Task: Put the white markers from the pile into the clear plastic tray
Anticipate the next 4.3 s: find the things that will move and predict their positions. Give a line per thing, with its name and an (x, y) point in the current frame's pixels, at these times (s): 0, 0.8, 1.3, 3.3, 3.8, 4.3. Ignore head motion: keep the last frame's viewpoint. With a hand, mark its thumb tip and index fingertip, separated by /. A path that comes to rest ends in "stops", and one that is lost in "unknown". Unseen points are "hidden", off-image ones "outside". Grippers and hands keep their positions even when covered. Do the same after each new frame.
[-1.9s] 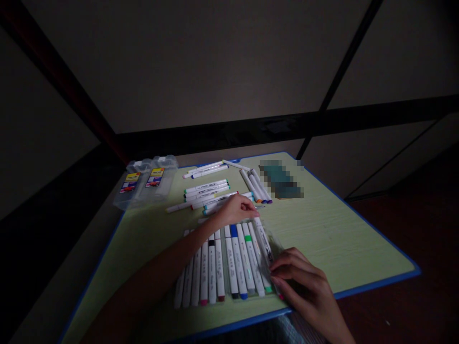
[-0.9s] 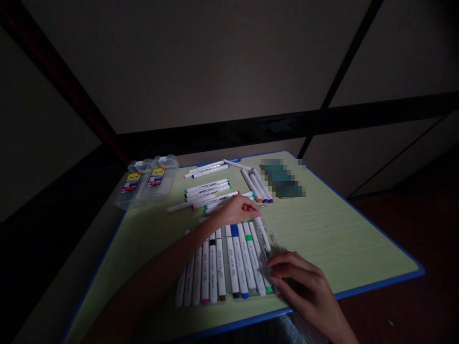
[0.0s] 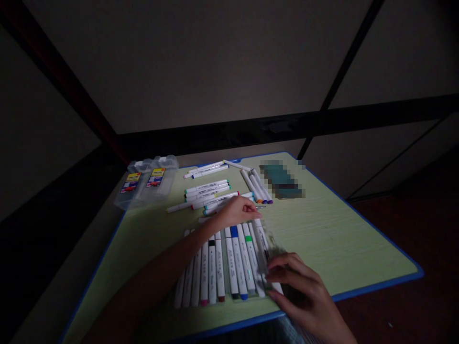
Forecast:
white marker with pink ends: (265, 250) (266, 247) (266, 238) (214, 172) (208, 176) hidden
left hand: (260, 217)/(257, 218) (259, 212)/(257, 215) (252, 203)/(250, 203) (192, 177)/(194, 177) (189, 183)/(190, 181) unknown
right hand: (271, 289)/(267, 286) (269, 293)/(264, 283) (281, 274)/(277, 272) (292, 266)/(286, 260) stops

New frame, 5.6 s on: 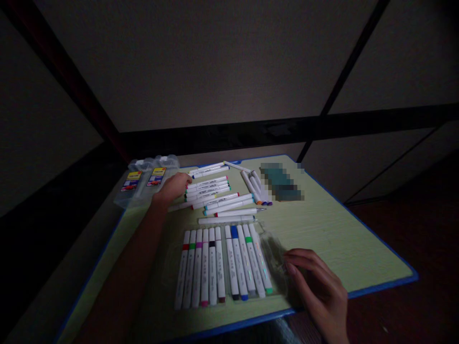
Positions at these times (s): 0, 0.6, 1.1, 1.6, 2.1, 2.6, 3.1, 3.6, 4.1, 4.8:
right hand: (292, 268)/(285, 267) (290, 268)/(285, 267) (291, 269)/(284, 266) (290, 267)/(284, 265) (290, 269)/(281, 263) (290, 269)/(282, 264) (289, 269)/(283, 267) (288, 269)/(279, 266) (285, 269)/(277, 270) (284, 269)/(275, 265)

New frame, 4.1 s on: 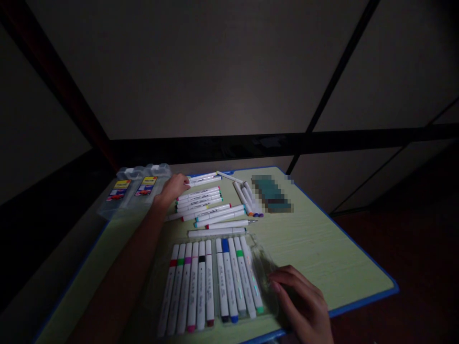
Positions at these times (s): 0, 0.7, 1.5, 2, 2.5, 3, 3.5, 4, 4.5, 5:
white marker with dark blue ends: (204, 181) (204, 183) (203, 179) (213, 177) (232, 198) (257, 233) (257, 246) (252, 258) (252, 264) (257, 267)
left hand: (188, 187)/(189, 185) (189, 191)/(190, 190) (189, 177)/(189, 179) (192, 173)/(194, 170) (208, 185)/(213, 179) (228, 208)/(234, 202) (238, 215)/(245, 211) (244, 226)/(251, 220) (246, 234)/(248, 228) (253, 238)/(253, 231)
right hand: (276, 287)/(269, 287) (275, 286)/(267, 282) (275, 286)/(268, 285) (275, 286)/(269, 286) (276, 286)/(267, 281) (282, 288)/(283, 272) (278, 292)/(272, 277) (260, 309)/(253, 298) (259, 311)/(253, 314) (259, 315)/(261, 325)

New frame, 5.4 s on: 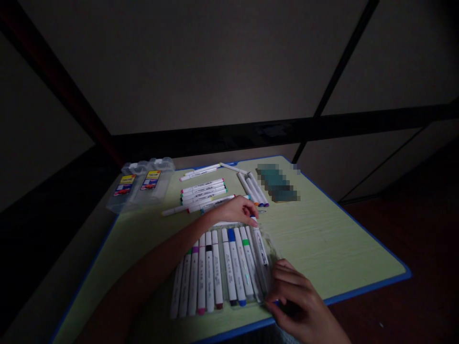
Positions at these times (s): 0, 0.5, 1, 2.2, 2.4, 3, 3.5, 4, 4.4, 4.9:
white marker with dark blue ends: (263, 255) (263, 254) (265, 255) (264, 255) (263, 255) (263, 254) (270, 250) (266, 240) (257, 246) (215, 191)
left hand: (257, 228)/(257, 221) (257, 229)/(256, 221) (258, 229)/(256, 221) (257, 228)/(255, 220) (257, 228)/(255, 220) (257, 226)/(256, 219) (256, 225)/(256, 218) (237, 222)/(242, 216) (222, 227)/(228, 228) (188, 196)/(189, 196)
right hand: (271, 298)/(272, 311) (273, 297)/(274, 310) (276, 299)/(276, 310) (270, 295)/(280, 309) (267, 294)/(277, 308) (262, 294)/(273, 302) (280, 289)/(284, 288) (292, 270)/(289, 267) (285, 269)/(283, 266) (289, 268)/(285, 268)

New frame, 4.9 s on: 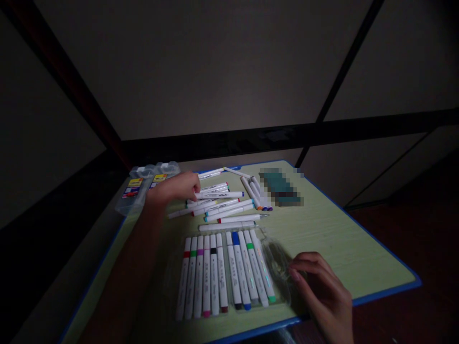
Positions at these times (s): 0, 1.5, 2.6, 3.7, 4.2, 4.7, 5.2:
white marker with dark blue ends: (219, 195) (211, 195) (209, 197) (209, 197) (209, 197) hidden hidden
white marker with yellow ends: (207, 173) (207, 173) (207, 173) (206, 175) (208, 178) (206, 181) (204, 183)
left hand: (193, 199)/(194, 199) (189, 201)/(189, 197) (190, 179)/(193, 178) (196, 183)/(198, 185) (194, 187)/(197, 187) (193, 190)/(197, 183) (192, 193)/(194, 191)
right hand: (294, 272)/(290, 272) (291, 274)/(287, 277) (290, 275)/(286, 278) (287, 276)/(283, 279) (286, 276)/(282, 281) stops

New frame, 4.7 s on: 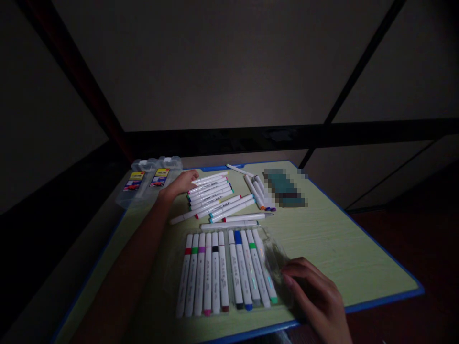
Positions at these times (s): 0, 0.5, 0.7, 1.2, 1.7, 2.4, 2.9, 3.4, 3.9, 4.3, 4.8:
white marker with yellow ends: (209, 178) (207, 179) (206, 178) (205, 177) (205, 178) (204, 164) (222, 165) (248, 190) (269, 226) (270, 233) (272, 236)
left hand: (194, 186)/(199, 180) (194, 189)/(196, 187) (193, 190)/(194, 186) (194, 189)/(196, 185) (191, 186)/(194, 188) (188, 169)/(190, 164) (200, 164)/(202, 158) (225, 182)/(228, 176) (244, 204)/(252, 205) (249, 210)/(256, 209) (249, 208)/(256, 203)
right hand: (287, 278)/(283, 283) (287, 279)/(282, 283) (286, 278)/(283, 285) (286, 279)/(283, 285) (285, 279)/(282, 283) (286, 279)/(281, 284) (285, 277)/(280, 282) (286, 278)/(281, 279) (304, 266)/(307, 250) (296, 273)/(293, 261) (292, 275)/(290, 265)

